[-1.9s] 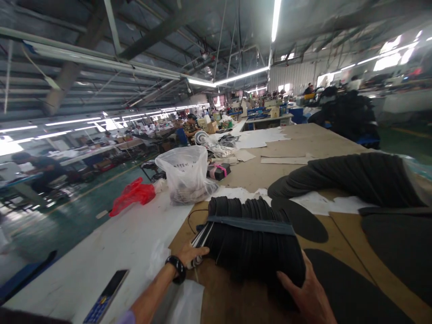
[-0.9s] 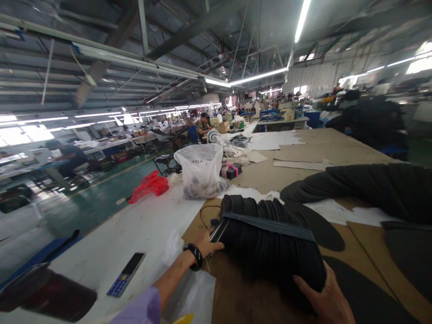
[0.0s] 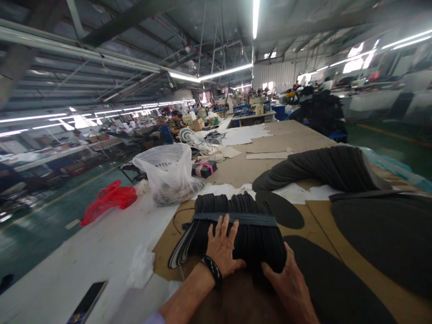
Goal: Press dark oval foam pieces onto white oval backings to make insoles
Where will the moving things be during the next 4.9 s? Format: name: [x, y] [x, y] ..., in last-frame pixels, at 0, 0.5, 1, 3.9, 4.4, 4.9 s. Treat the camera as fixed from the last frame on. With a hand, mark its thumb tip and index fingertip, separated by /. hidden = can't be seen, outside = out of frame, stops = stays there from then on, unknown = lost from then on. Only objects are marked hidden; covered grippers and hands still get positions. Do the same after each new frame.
strapped bundle of black oval pieces: [233, 230] [235, 233] [230, 233] [240, 236] stops
pile of dark grey foam ovals: [334, 283] [334, 283] [334, 283] [334, 283] [343, 304] [339, 298]
left hand: [243, 269]/[237, 222] [247, 274]/[237, 224] [252, 230]/[253, 215] unknown

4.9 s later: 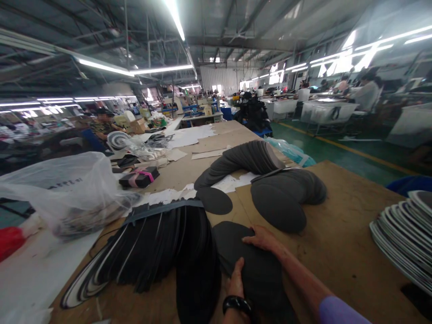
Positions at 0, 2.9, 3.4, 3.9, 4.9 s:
strapped bundle of black oval pieces: [159, 245] [162, 244] [159, 243] [166, 240] [170, 223]
pile of dark grey foam ovals: [248, 263] hidden hidden hidden [277, 236]
left hand: [242, 256]/[242, 257] [81, 290]/[82, 290] [98, 266]/[107, 262] [107, 259]/[114, 254] outside

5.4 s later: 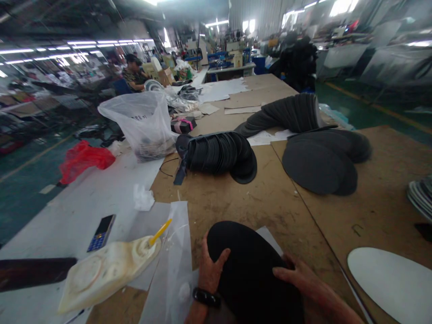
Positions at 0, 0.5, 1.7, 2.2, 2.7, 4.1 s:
thick stack of black-and-white ovals: [253, 272] [254, 276] [266, 296] [265, 295] [265, 293] [242, 277]
left hand: [224, 246]/[208, 232] [188, 266]/[185, 242] [248, 275]/[242, 241] [244, 283]/[248, 250] [243, 281]/[248, 250] [231, 237]/[231, 227]
right hand: [276, 266]/[275, 260] [284, 315]/[280, 277] [279, 275]/[273, 289] [282, 263]/[282, 296] [282, 263]/[273, 284] [263, 270]/[258, 274]

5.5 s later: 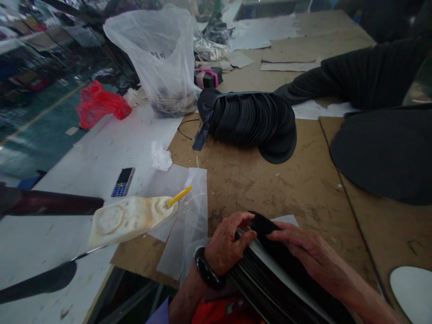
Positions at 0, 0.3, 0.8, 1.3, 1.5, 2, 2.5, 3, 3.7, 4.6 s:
thick stack of black-and-white ovals: [280, 279] [264, 284] [265, 291] [267, 293] [272, 294] [275, 291] [276, 289] [268, 292] [261, 290] [259, 295]
left hand: [255, 234]/[254, 219] [240, 237]/[241, 226] [240, 241]/[241, 232] [242, 239]/[244, 233] [248, 244]/[254, 236] [248, 250]/[255, 241] [252, 249]/[255, 233] [246, 239]/[248, 225] [249, 247]/[249, 243] [248, 248]/[243, 248]
right hand: [285, 244]/[267, 239] [275, 289]/[263, 254] [280, 272]/[268, 249] [280, 259]/[269, 248] [279, 258]/[268, 249] [279, 253]/[269, 242] [290, 249]/[271, 233] [282, 264]/[263, 246] [278, 284]/[266, 254] [274, 285]/[267, 272]

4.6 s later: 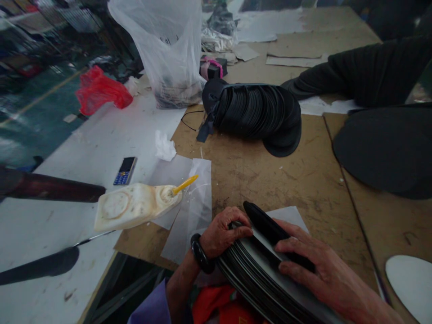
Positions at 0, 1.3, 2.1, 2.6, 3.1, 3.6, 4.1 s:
thick stack of black-and-white ovals: [267, 274] [264, 266] [264, 267] [269, 267] [264, 279] [274, 287] [279, 290]
left hand: [255, 232]/[250, 233] [255, 224]/[254, 227] [257, 214]/[252, 220] [253, 210]/[252, 208] [245, 245]/[247, 231] [248, 246]/[249, 233] [249, 248]/[251, 240]
right hand: [281, 266]/[273, 256] [285, 246]/[270, 238] [287, 244]/[271, 233] [296, 243]/[276, 235] [280, 291]/[266, 253] [292, 282]/[277, 245] [297, 272]/[281, 236]

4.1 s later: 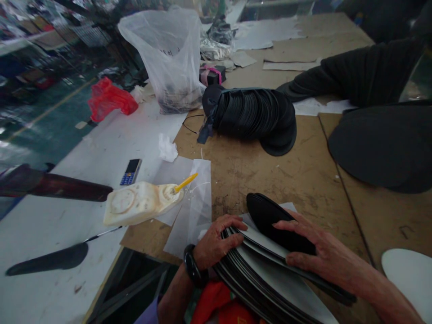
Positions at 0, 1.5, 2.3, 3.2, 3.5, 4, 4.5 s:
thin stack of black ovals: hidden hidden hidden [276, 235] [298, 238] [303, 224] [303, 224]
left hand: [243, 238]/[246, 231] [243, 235]/[242, 216] [237, 260]/[239, 246] [250, 281]/[244, 233] [252, 259]/[245, 235] [256, 243]/[251, 221] [258, 234]/[253, 229]
right hand: [286, 258]/[274, 227] [293, 244]/[273, 240] [284, 263]/[269, 240] [283, 284]/[265, 242] [296, 225]/[278, 218] [300, 284]/[275, 248] [301, 277]/[279, 258]

